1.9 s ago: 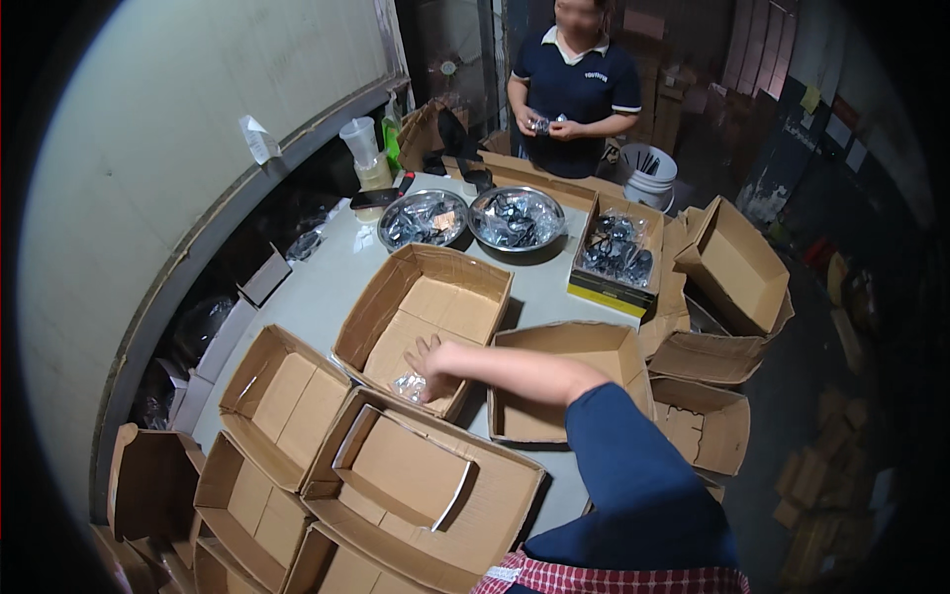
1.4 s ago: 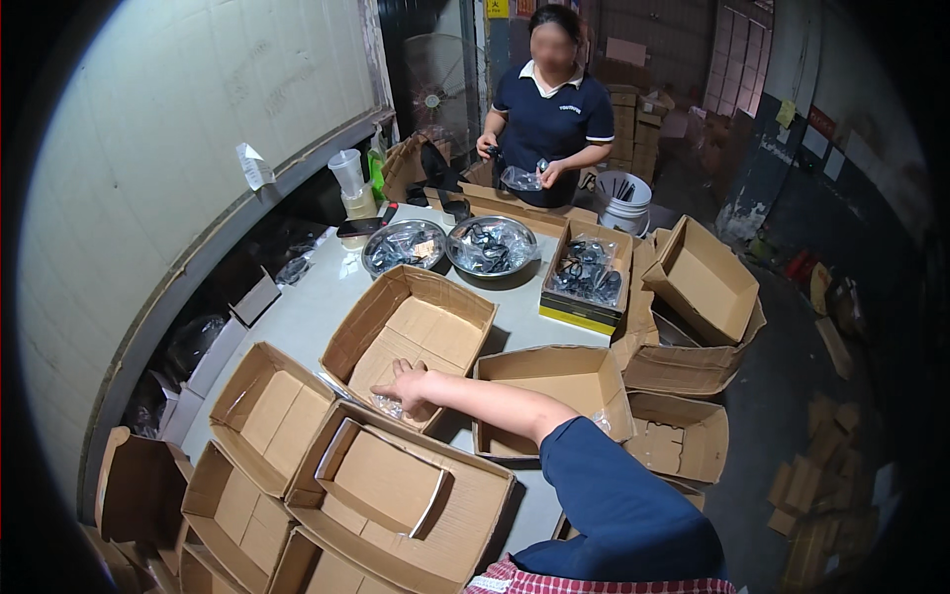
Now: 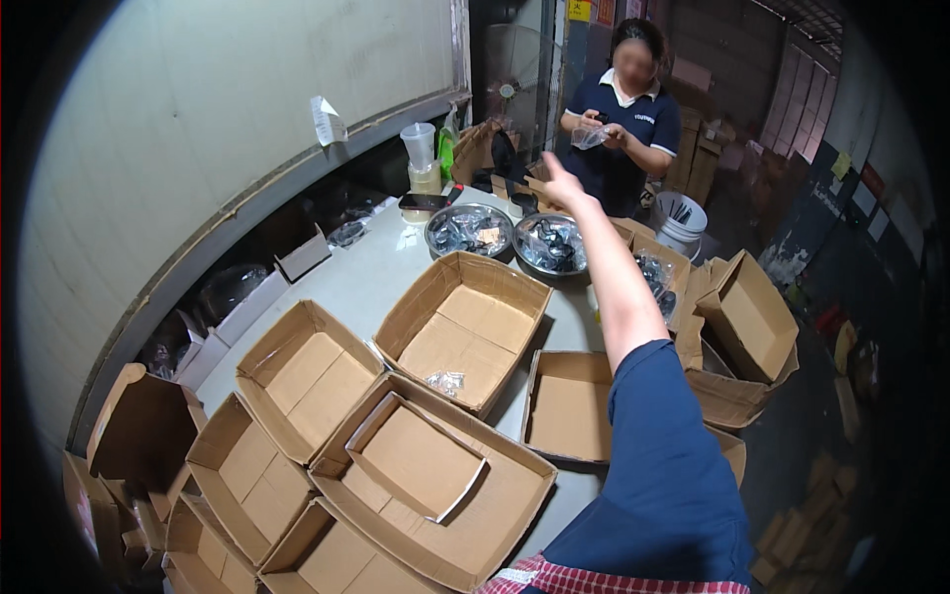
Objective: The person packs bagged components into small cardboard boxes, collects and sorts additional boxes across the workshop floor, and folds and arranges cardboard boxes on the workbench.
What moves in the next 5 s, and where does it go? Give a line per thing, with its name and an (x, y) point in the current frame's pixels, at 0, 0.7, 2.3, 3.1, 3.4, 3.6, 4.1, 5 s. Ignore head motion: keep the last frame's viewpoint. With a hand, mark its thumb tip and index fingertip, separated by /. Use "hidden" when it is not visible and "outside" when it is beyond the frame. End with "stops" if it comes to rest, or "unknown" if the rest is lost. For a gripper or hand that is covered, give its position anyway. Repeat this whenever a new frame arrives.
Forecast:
small clear bag of metal parts: (445, 382) (445, 382) hidden (447, 340) (562, 362) (613, 401) (587, 412) (439, 527)
right hand: (558, 188)/(552, 150) (461, 319)/(438, 293) (464, 413)/(449, 398) (451, 347)/(449, 344) (557, 358)/(553, 358) (612, 402)/(615, 399) (590, 414)/(593, 408) (473, 532)/(475, 507)

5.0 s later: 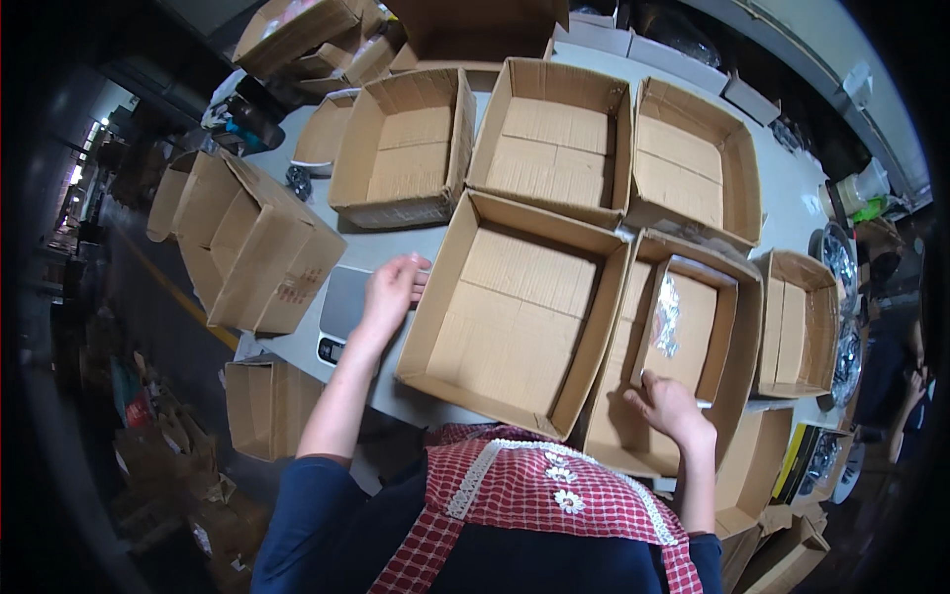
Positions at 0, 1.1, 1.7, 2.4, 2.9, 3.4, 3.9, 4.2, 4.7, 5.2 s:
small clear bag of metal parts: (667, 309) (667, 309) (667, 309) (667, 309) (667, 309) (667, 309) (667, 309) (667, 309) (667, 309) (711, 363)
small clear bag of metal parts: (665, 337) (665, 337) (665, 337) (665, 337) (665, 337) (665, 337) (665, 337) (665, 337) (683, 380) (697, 419)
clear bag of black parts: (298, 181) (298, 181) (298, 181) (298, 181) (298, 181) (312, 194) (322, 175) (352, 190) (651, 414) (716, 389)
small shallow white cardboard tray: (687, 331) (687, 331) (687, 331) (687, 331) (687, 331) (687, 331) (687, 331) (687, 331) (655, 379) (703, 367)
open brown cardboard box: (404, 146) (416, 132) (422, 125) stops
shallow brown cardboard box: (696, 163) (703, 192) stops
left hand: (420, 256)/(418, 254) (421, 224)/(437, 223) (407, 232)/(406, 212) (275, 313)/(255, 275) (340, 168)/(308, 152) (338, 192)/(316, 177) (352, 180)/(341, 177) (345, 182)/(350, 172) (617, 414)/(639, 385) (554, 378)/(569, 365)
right hand: (628, 397)/(649, 385) (685, 272)/(676, 253) (690, 275)/(680, 247) (451, 253)/(430, 247) (603, 307)/(629, 261) (675, 416)/(708, 404) (671, 471)/(679, 456) (683, 488)/(693, 475) (674, 431)/(698, 418) (721, 445)/(731, 416)

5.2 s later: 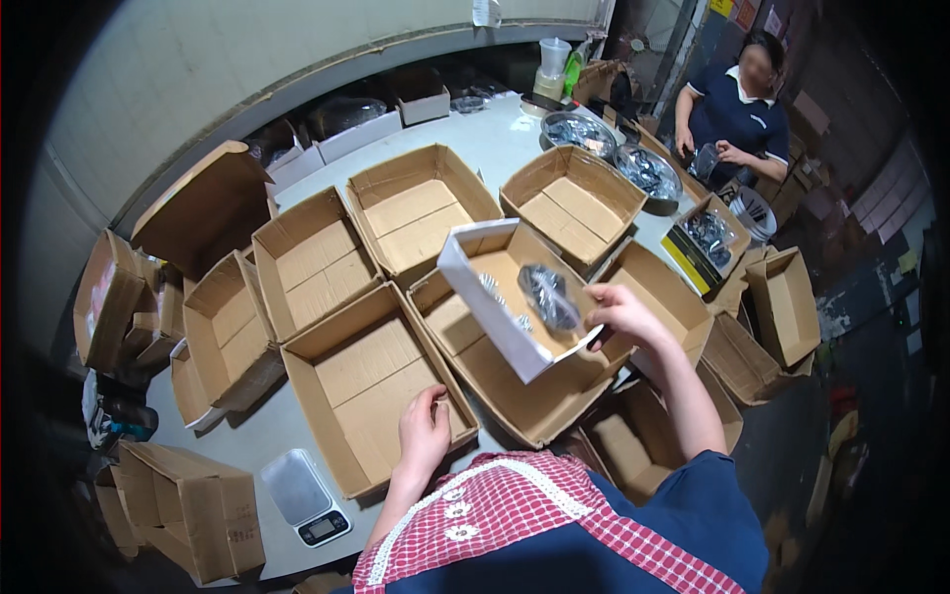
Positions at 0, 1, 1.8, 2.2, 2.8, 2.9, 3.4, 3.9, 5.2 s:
clear bag of black parts: (548, 297) (482, 136) stops
small shallow white cardboard tray: (522, 297) (485, 136) stops
worn brown cardboard tray box: (573, 203) (573, 203) (600, 167) (555, 244) (612, 356) stops
cardboard box with white outer sides: (658, 297) (658, 297) (658, 297) (658, 297) (646, 310) (656, 306) (567, 257) (507, 296) (503, 292)
left hand: (442, 407)/(441, 390) (434, 404)/(431, 390) (441, 405)/(445, 396) (425, 398)/(424, 385) (414, 384)/(420, 376) (416, 382)/(421, 375) (418, 382)/(425, 376) (429, 386)/(432, 381) (451, 408)/(447, 405)
right hand: (591, 316)/(579, 297) (535, 201)/(521, 191) (623, 260)/(611, 239) (663, 324)/(646, 300) (661, 377)/(666, 374) (663, 370)/(669, 370) (602, 417)/(609, 398) (502, 407)/(517, 405) (486, 390)/(502, 387)

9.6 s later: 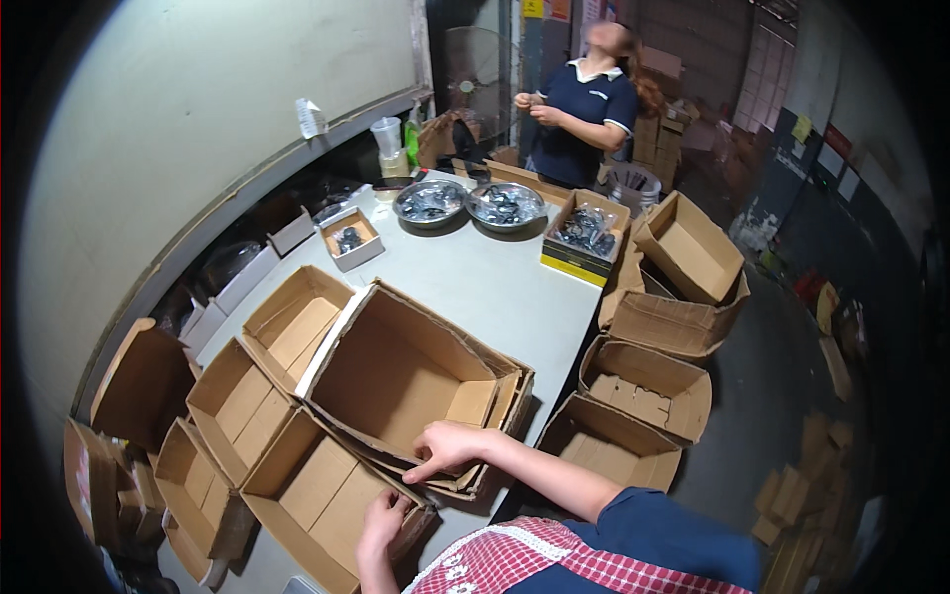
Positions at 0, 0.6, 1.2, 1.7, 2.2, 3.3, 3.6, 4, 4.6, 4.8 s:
left hand: (406, 498)/(403, 497) (405, 497)/(402, 497) (407, 497)/(403, 496) (410, 499)/(407, 498) (410, 493)/(406, 494) outside outside outside outside outside
right hand: (411, 481)/(436, 461) (410, 481)/(432, 460) (412, 480)/(432, 459) (416, 483)/(431, 459) (412, 472)/(429, 457) (420, 447)/(434, 439) (416, 445)/(423, 435) (413, 448)/(416, 436) (403, 444)/(411, 438) (413, 431)/(422, 427)

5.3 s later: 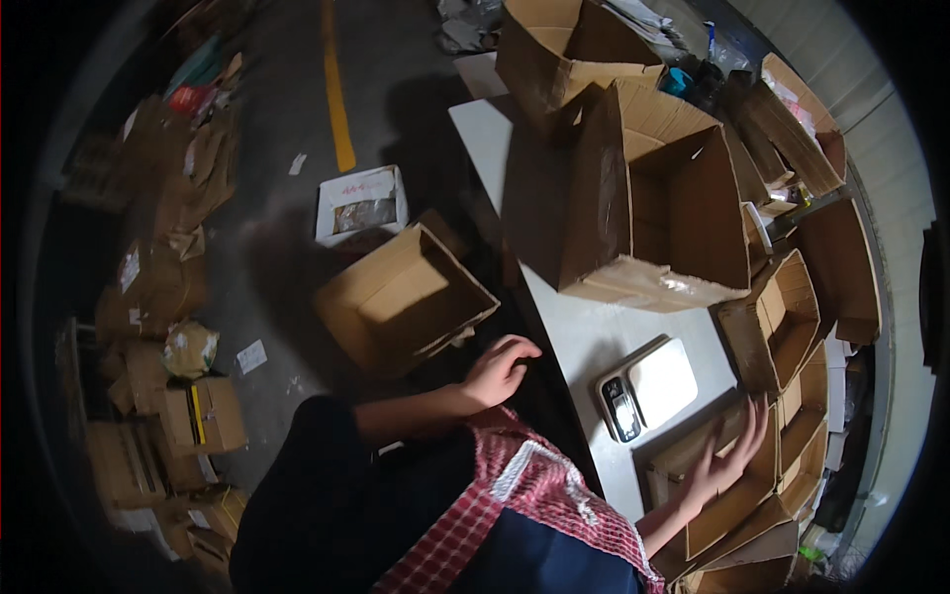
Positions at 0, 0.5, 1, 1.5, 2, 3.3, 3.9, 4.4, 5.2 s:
deep cardboard carton with red print: (656, 200) (669, 209) (667, 255) (650, 260) (588, 264) (220, 418) (182, 479) (164, 522) (181, 522)
deep plain brown cardboard carton: (404, 297) (402, 309) (363, 153) (448, 91) (383, 148) outside (274, 583) outside (182, 579)
deep taped brown cardboard carton: (572, 52) (572, 52) (572, 52) (606, 63) (572, 84) (273, 533) (249, 564) (251, 585) (152, 544)
left hand: (525, 366)/(539, 353) (432, 361)/(434, 345) (410, 154)/(386, 103) (541, 80)/(553, 52) (476, 150)/(461, 147) (300, 553)/(308, 556) (267, 567)/(275, 569) (260, 591)/(266, 591) (176, 563)/(172, 561)
right hand: (727, 428)/(752, 408) (686, 334)/(699, 314) (656, 399)/(674, 368) (639, 410)/(654, 387) (610, 406)/(614, 381) (232, 444)/(229, 441) (171, 477)/(171, 478) (166, 523)/(165, 523) (157, 517)/(159, 510)

